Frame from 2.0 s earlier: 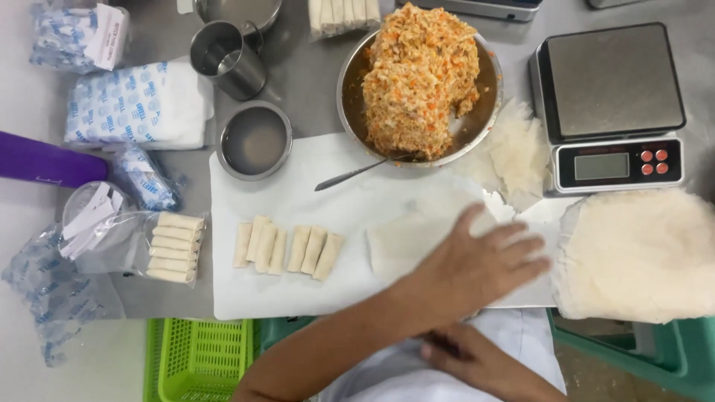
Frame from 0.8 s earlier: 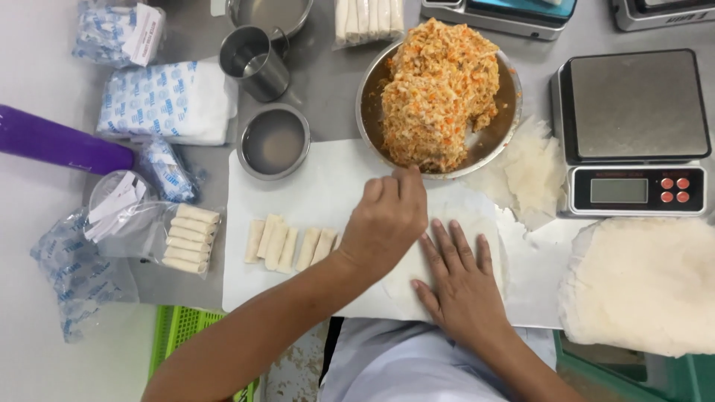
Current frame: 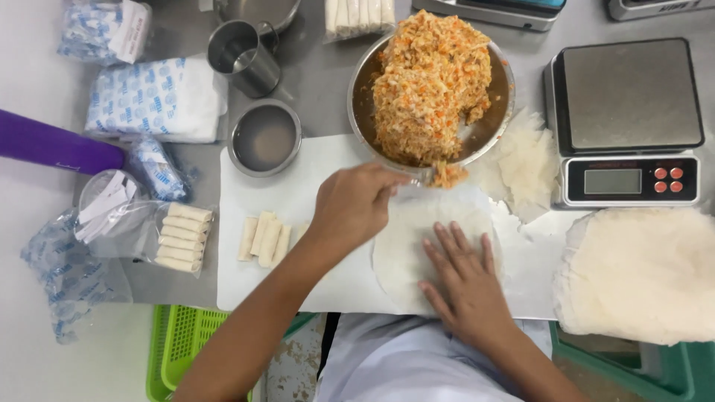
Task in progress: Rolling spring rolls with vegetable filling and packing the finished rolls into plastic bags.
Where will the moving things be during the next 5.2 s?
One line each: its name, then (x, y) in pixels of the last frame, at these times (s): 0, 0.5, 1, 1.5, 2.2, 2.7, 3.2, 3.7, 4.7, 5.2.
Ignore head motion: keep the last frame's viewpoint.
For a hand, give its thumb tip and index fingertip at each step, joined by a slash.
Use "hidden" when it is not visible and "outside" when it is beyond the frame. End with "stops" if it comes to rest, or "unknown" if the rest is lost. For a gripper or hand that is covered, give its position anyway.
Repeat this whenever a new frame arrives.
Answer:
thin wrapper made into a spring roll: (430, 246) (430, 246) (430, 246) (430, 246) (433, 253) (429, 234) (426, 231) (439, 233) (433, 248) (433, 251)
metal fork: (411, 175) (401, 282) (404, 287) (394, 251) (373, 178) stops
left hand: (390, 191)/(411, 183) (360, 298)/(393, 283) (371, 309)/(398, 289) (363, 265)/(380, 256) (415, 301)/(410, 289) (426, 272)/(427, 254) (399, 261)/(399, 256) (417, 267)/(428, 263) (253, 167)/(278, 150) (384, 240)/(421, 212)
right hand: (426, 285)/(428, 241) (452, 308)/(459, 264) (446, 303)/(453, 264) (447, 303)/(455, 263) (473, 296)/(466, 291) (440, 274)/(431, 262) (446, 263)/(421, 256) (470, 268)/(465, 256) (459, 289)/(428, 272) (437, 294)/(425, 276)

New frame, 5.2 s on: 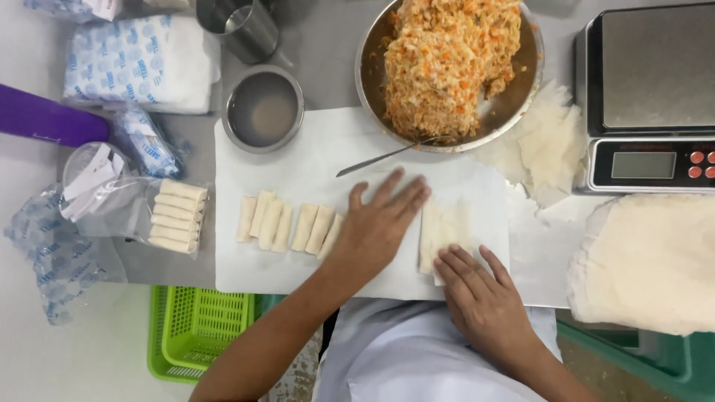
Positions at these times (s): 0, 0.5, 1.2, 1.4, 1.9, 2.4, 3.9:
thin wrapper made into a spring roll: (446, 239) (450, 249) (447, 239) (448, 237) (449, 226) (452, 223) (443, 276)
left hand: (392, 225)/(432, 196) (418, 240)/(473, 216) (416, 276)/(440, 254) (434, 256)/(436, 255) (444, 236)/(441, 235) (444, 220)/(445, 212) (422, 279)/(423, 274)
right hand: (448, 283)/(435, 264) (449, 282)/(435, 263) (458, 282)/(454, 256) (464, 264)/(455, 253) (460, 237)/(459, 237) (466, 218)/(464, 217) (463, 286)/(452, 263)

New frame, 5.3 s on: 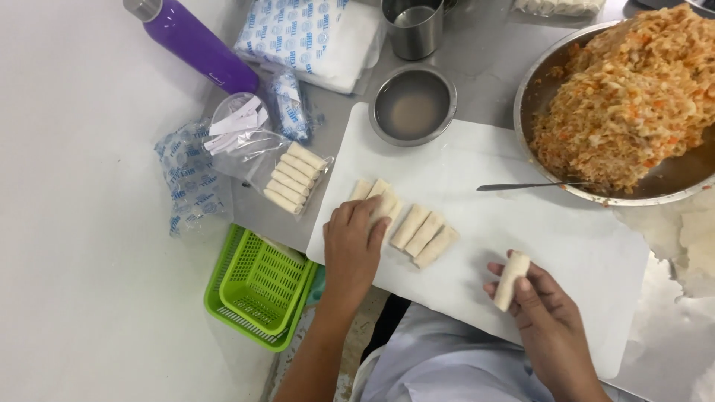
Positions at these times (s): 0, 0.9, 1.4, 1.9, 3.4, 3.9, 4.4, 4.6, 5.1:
thin wrapper made into a spring roll: (511, 280) (392, 234) stops
spring roll: (436, 247) (436, 247) (436, 247) (436, 247) (441, 240) (489, 290) (521, 292) (541, 290) (547, 303)
spring roll: (423, 234) (423, 234) (423, 234) (423, 234) (423, 234) (423, 234) (449, 238) (521, 276) (547, 302)
clear plastic bag: hidden hidden hidden (354, 46) outside (654, 314) stops
left hand: (381, 218)/(377, 199) (381, 209)/(383, 190) (378, 58)/(373, 41) (347, 23)/(350, 30) (419, 267)/(430, 255) (478, 302)/(483, 284) (441, 251)/(445, 245) (516, 283)/(509, 259) (547, 313)/(549, 279)
right hand: (523, 283)/(509, 257) (476, 282)/(465, 250) (503, 301)/(497, 289) (500, 298)/(495, 290) (627, 340)/(634, 328) (499, 302)/(488, 275) (544, 291)/(533, 283) (560, 302)/(557, 279) (558, 310)/(570, 287)

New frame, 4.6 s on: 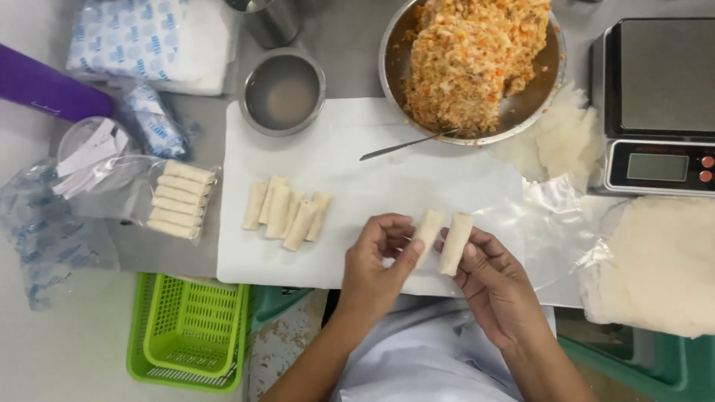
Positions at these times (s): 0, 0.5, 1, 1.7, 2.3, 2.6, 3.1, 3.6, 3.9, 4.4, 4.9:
thin wrapper made into a spring roll: (299, 226) (299, 226) (299, 226) (299, 226) (299, 226) (299, 226) (299, 226) (299, 226) (299, 226) (298, 235) (397, 249)
spring roll: (455, 243) (462, 253) (460, 252) (457, 255) (471, 250) (469, 258) (467, 256) (471, 247) (468, 238) (437, 255) (430, 259)
spring roll: (427, 236) (454, 252) (446, 247) (438, 244) (452, 246) (457, 249) (453, 249) (459, 238) (442, 244) (416, 253) (413, 255)
left hand: (421, 243)/(411, 223) (452, 263)/(448, 231) (445, 258)/(441, 225) (436, 254)/(428, 220) (460, 269)/(452, 232) (452, 259)/(459, 235) (441, 252)/(446, 235) (449, 261)/(456, 226) (454, 283)/(458, 236) (315, 235)/(303, 220) (397, 255)/(393, 231)
right hand: (466, 249)/(460, 229) (466, 257)/(472, 232) (467, 260)/(477, 233) (468, 258)/(473, 234) (477, 250)/(460, 226) (481, 247)/(447, 227) (458, 250)/(439, 229) (453, 250)/(436, 225) (447, 250)/(433, 226) (419, 252)/(408, 231) (416, 251)/(400, 233)

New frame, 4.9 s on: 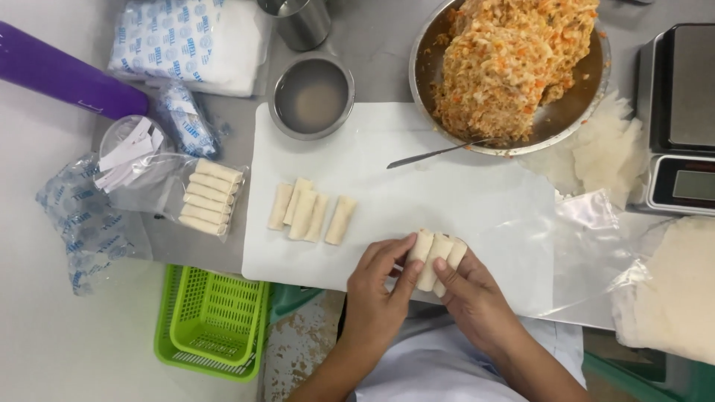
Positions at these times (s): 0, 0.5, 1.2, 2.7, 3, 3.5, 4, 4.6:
thin wrapper made into a spring roll: (419, 255) (432, 257) (437, 260) (450, 261) (453, 260) (461, 264) (472, 254) (486, 242)
spring roll: (451, 266) (462, 265) (465, 264) (476, 262) (482, 262) (492, 264) (504, 259) (515, 256)
spring roll: (435, 262) (448, 261) (451, 262) (463, 262) (468, 260) (476, 263) (488, 256) (500, 249)
spring roll: (340, 220) (342, 213) (422, 255) (433, 258) (435, 258) (443, 261) (455, 253) (472, 234)
spring roll: (317, 218) (317, 218) (317, 218) (315, 209) (395, 233) (429, 254) (440, 249) (459, 223)
left hand: (420, 263)/(417, 237) (345, 231)/(336, 205) (418, 267)/(421, 235) (330, 226)/(307, 202) (392, 249)/(378, 211) (426, 267)/(428, 237) (439, 264)/(433, 230) (456, 257)/(455, 206)
right hand: (439, 259)/(423, 239) (438, 260)/(433, 237) (437, 260)/(437, 237) (443, 263)/(452, 240) (444, 263)/(458, 244) (451, 265)/(460, 242) (456, 262)/(478, 232) (498, 242)/(485, 218)

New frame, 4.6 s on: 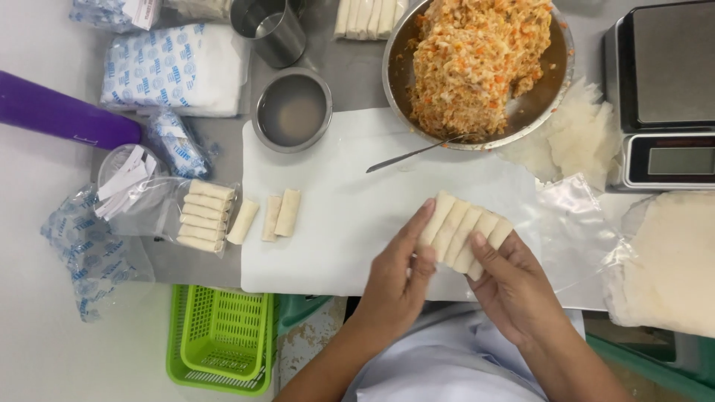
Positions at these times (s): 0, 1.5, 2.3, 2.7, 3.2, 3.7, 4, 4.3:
thin wrapper made into a spring roll: (463, 236) (365, 249) (456, 296) (452, 300) (460, 251) (485, 239) (489, 240) (491, 252)
spring roll: (492, 247) (394, 257) (476, 323) (465, 332) (485, 266) (511, 257) (512, 256) (512, 272)
spring roll: (477, 241) (379, 253) (466, 310) (459, 315) (474, 259) (498, 247) (500, 248) (502, 262)
spring roll: (449, 229) (352, 244) (448, 285) (447, 290) (450, 245) (471, 234) (477, 234) (481, 245)
spring roll: (436, 220) (340, 241) (439, 276) (442, 282) (441, 238) (461, 230) (467, 229) (473, 238)
clear plastic bag: (559, 232) (563, 239) (546, 259) (535, 249) (517, 223) (528, 189) (514, 206) (505, 239)
left hand: (431, 252)/(430, 204) (376, 271)/(330, 223) (455, 321)/(444, 257) (450, 326)/(451, 262) (458, 275)/(440, 219) (482, 267)/(455, 212) (482, 260)/(459, 208) (488, 284)/(488, 224)
right hand: (476, 234)/(464, 213) (531, 297)/(519, 284) (511, 301)/(505, 296) (483, 300)/(481, 291) (470, 286)/(471, 281) (486, 281)/(492, 280) (486, 284)/(485, 280) (473, 293)/(474, 287)

